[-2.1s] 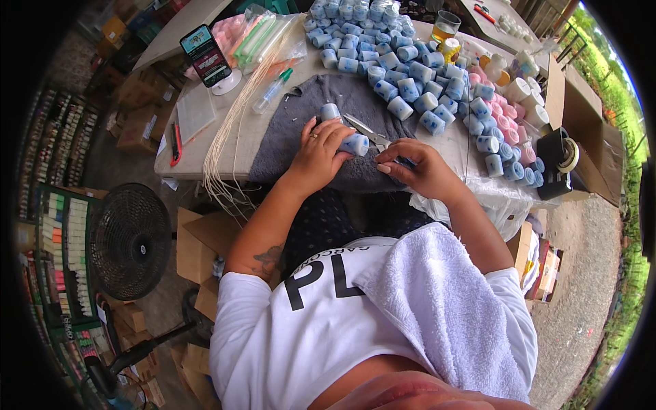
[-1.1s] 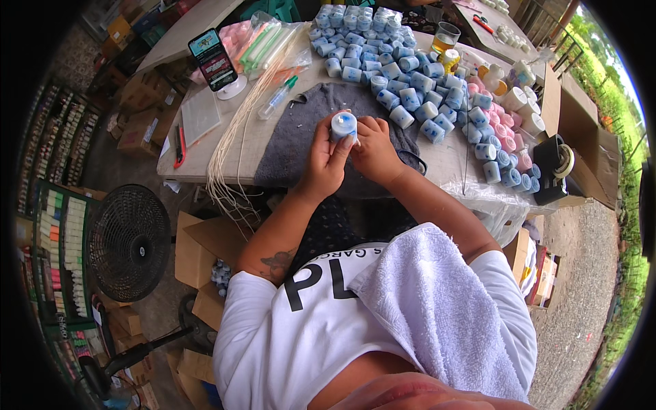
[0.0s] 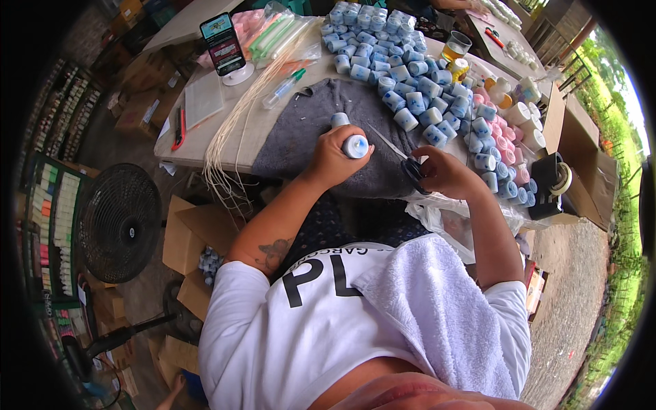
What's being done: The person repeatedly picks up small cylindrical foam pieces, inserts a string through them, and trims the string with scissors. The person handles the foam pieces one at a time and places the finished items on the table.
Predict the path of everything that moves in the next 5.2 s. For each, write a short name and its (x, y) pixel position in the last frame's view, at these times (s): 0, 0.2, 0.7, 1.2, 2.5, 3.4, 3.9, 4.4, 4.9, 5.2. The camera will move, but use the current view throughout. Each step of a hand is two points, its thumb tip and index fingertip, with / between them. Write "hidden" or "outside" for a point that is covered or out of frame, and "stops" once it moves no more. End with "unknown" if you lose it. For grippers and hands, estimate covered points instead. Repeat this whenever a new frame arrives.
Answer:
blue-handled scissors: (406, 161) (440, 141) (492, 161) (478, 159) (396, 177) (437, 175) (419, 176) (401, 183) (350, 173) (371, 174)
blue-and-white cylinder piece: (356, 147) (361, 148) (361, 148) (364, 143) (333, 124) (171, 200) hidden hidden hidden hidden
short white string piece: hidden hidden hidden hidden (360, 142) (360, 142) (360, 142) (340, 146) (316, 153) (304, 140)
left hand: (370, 149)/(363, 140) (373, 152)/(366, 140) (372, 154)/(365, 140) (376, 148)/(368, 135) (322, 107)/(341, 102) (183, 187)/(184, 188) (230, 165)/(217, 154) (336, 153)/(336, 150) (316, 154)/(318, 155) (300, 144)/(301, 143)
right hand: (424, 185)/(415, 156) (418, 173)/(419, 132) (419, 163)/(442, 124) (406, 154)/(426, 117) (402, 198)/(378, 185) (421, 198)/(421, 178) (411, 189)/(408, 173) (410, 193)/(386, 196) (351, 168)/(339, 189) (369, 190)/(357, 190)

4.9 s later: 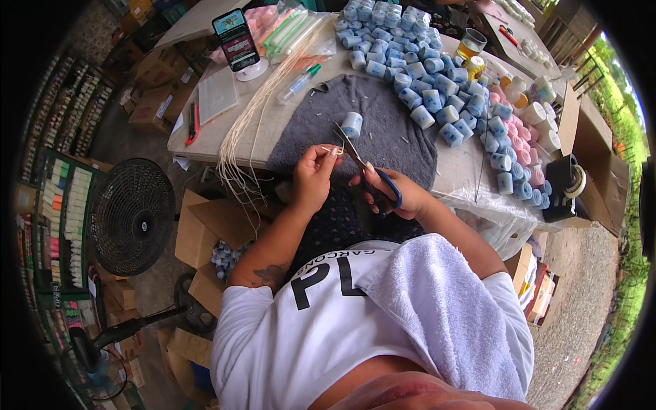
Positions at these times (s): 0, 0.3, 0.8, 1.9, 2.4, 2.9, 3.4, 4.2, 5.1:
blue-handled scissors: (366, 170) (387, 172) (348, 166) (415, 153) stops
blue-and-white cylinder piece: (352, 125) (356, 127) (356, 127) (209, 163) hidden hidden hidden hidden hidden
blue-and-white cylinder piece: hidden hidden hidden hidden (403, 97) (395, 102) (394, 138) (390, 108) (390, 110)
long white string: hidden hidden hidden hidden hidden hidden hidden (272, 82) (306, 119)
short white string piece: (333, 150) (320, 137) (321, 131) hidden hidden hidden hidden hidden hidden
left hand: (332, 151)/(334, 151) (316, 139)/(316, 139) (321, 130)/(318, 132) (220, 165)/(203, 164) (164, 191)/(140, 176) outside (391, 152)/(395, 115) (271, 93)/(270, 86) (305, 142)/(300, 138)
right hand: (368, 165)/(355, 186) (386, 187)/(373, 187) (338, 168)/(338, 181) (429, 144)/(436, 132) (401, 109)/(406, 92) (399, 114)/(397, 91) (394, 155)/(414, 105) (389, 121)/(388, 98) (325, 90)/(308, 104)

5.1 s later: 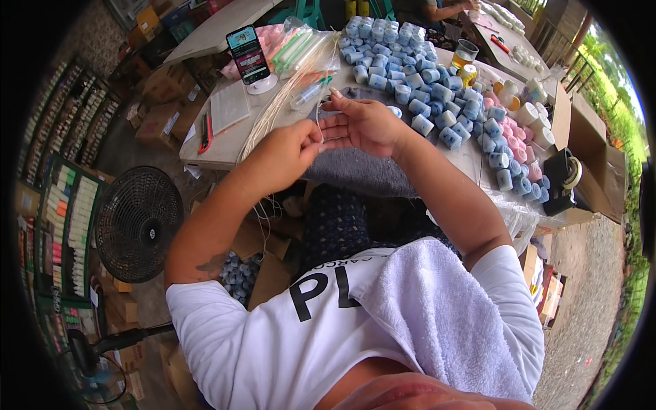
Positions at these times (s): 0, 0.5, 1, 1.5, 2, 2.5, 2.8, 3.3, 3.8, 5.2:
blue-and-white cylinder piece: (394, 113) (394, 113) (394, 113) (394, 113) (394, 113) (394, 113) (394, 113) (394, 113) (392, 114) (408, 171)
long white string: (319, 123) (362, 114) (430, 196) (479, 287) (478, 279) (435, 248) (436, 252) (451, 260) (474, 231) (426, 190)
left hand: (318, 144)/(313, 141) (221, 199)/(225, 198) (276, 203)/(272, 202) (301, 213)/(300, 205) (417, 208)/(423, 191) (403, 224)/(411, 234) (401, 236)/(411, 239) (450, 230)/(465, 227) (405, 123)/(391, 89) (387, 156)/(411, 162)
right hand: (335, 96)/(320, 110) (527, 35)/(510, 26) unknown

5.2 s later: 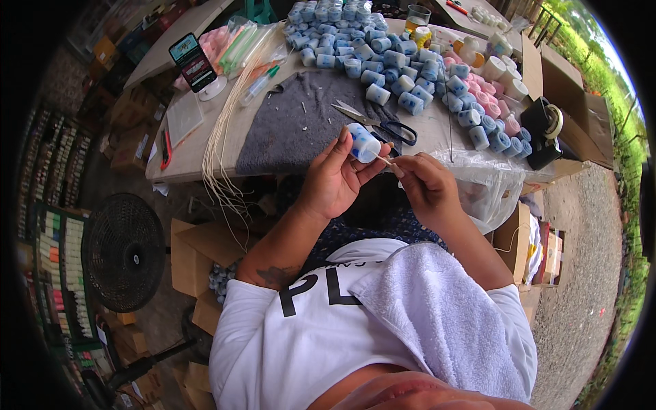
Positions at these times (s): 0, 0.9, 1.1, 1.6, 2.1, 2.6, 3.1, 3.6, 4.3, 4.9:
blue-and-white cylinder piece: (363, 143) (372, 147) (366, 144) (370, 143) (378, 149) stops
long white string: (386, 161) (393, 160) (393, 157) (391, 157) (423, 184) (400, 164) (421, 183) (424, 184) (422, 222) (396, 163)
left hand: (336, 132)/(364, 134) (362, 147)/(364, 132) (359, 143)/(358, 128) (359, 140)/(364, 132) (370, 146)/(372, 139) (366, 144)/(370, 133) (372, 154)/(370, 133) (370, 153)/(367, 130) (377, 160)/(371, 129) (370, 155)/(369, 126)

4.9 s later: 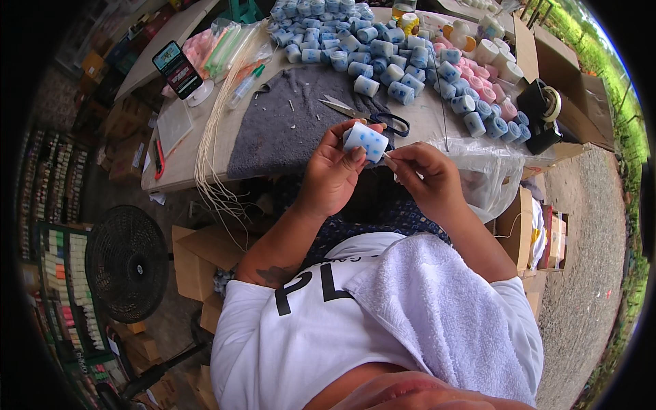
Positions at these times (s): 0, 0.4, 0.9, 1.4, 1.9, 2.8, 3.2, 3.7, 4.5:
blue-and-white cylinder piece: (365, 142) (370, 146) (373, 149) (374, 150) (386, 153) (383, 156) (383, 157) (380, 178) (530, 186)
long white string: (387, 157) (420, 176) (420, 177) (416, 197) (411, 217) (413, 219) (352, 147) (320, 157) (359, 174)
left hand: (359, 151)/(356, 120) (363, 154)/(362, 123) (370, 157)/(367, 126) (376, 161)/(368, 129) (372, 158)/(372, 142) (348, 163)/(356, 153) (338, 149)/(339, 134) (260, 128)/(268, 128) (115, 189)/(107, 190)
right hand: (392, 167)/(391, 158) (394, 169)/(392, 162) (394, 171)/(393, 164) (391, 173)/(394, 163) (381, 176)/(390, 139) (387, 174)/(390, 139) (383, 179)/(388, 141) (380, 200)/(373, 162) (530, 196)/(529, 175)

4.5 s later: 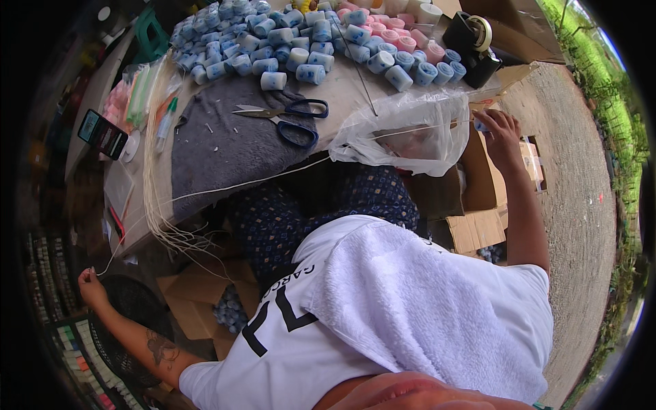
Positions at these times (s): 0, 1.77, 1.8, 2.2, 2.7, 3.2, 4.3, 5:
blue-handled scissors: (279, 115) (279, 115) (279, 115) (275, 115) (291, 109) (300, 95) (261, 132) (265, 79)
blue-and-white cylinder piece: (482, 122) (295, 168) (295, 168) (268, 161) (252, 166) (261, 165) (270, 132) (250, 151)
long white string: (292, 171) (218, 224) (219, 224) (218, 220) (205, 229) (207, 226) (212, 223) (277, 202)
left hand: (92, 267)/(86, 271) (314, 186)/(276, 135) (314, 186)/(279, 134) (289, 164)/(266, 138) (268, 154)/(248, 151) (272, 151)/(253, 146) (282, 138)/(263, 127) (279, 152)/(266, 143)
right hand: (486, 132)/(478, 111) (295, 200)/(288, 126) (296, 200)/(286, 129) (303, 115)/(302, 103) (319, 116)/(324, 108) (318, 128)/(307, 112) (290, 145)/(280, 118) (297, 99)/(298, 86)

